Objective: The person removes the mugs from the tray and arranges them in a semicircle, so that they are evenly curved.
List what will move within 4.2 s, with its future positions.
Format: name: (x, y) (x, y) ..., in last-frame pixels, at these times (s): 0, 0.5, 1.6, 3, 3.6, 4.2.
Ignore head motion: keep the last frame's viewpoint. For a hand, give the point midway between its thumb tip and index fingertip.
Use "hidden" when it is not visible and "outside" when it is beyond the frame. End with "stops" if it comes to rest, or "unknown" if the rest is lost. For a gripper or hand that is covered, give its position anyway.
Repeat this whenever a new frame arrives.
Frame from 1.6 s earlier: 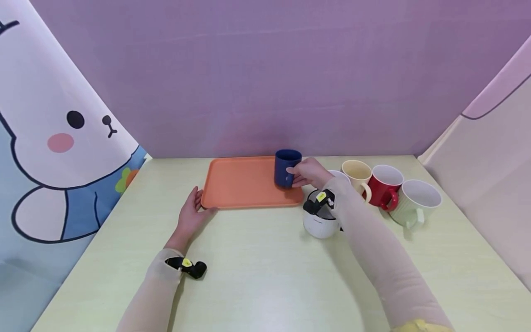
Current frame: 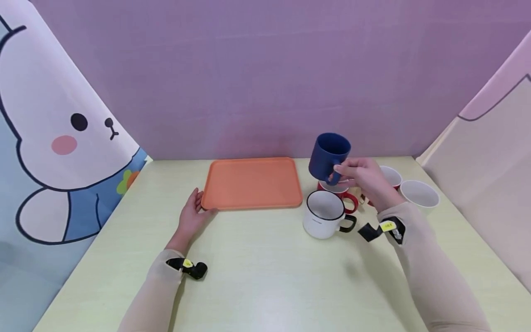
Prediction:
dark blue mug: (329, 158) (354, 166) (429, 187) (445, 226) (433, 232) (434, 233)
right hand: (333, 170) (359, 182) (431, 209) (441, 243) (427, 249) (429, 253)

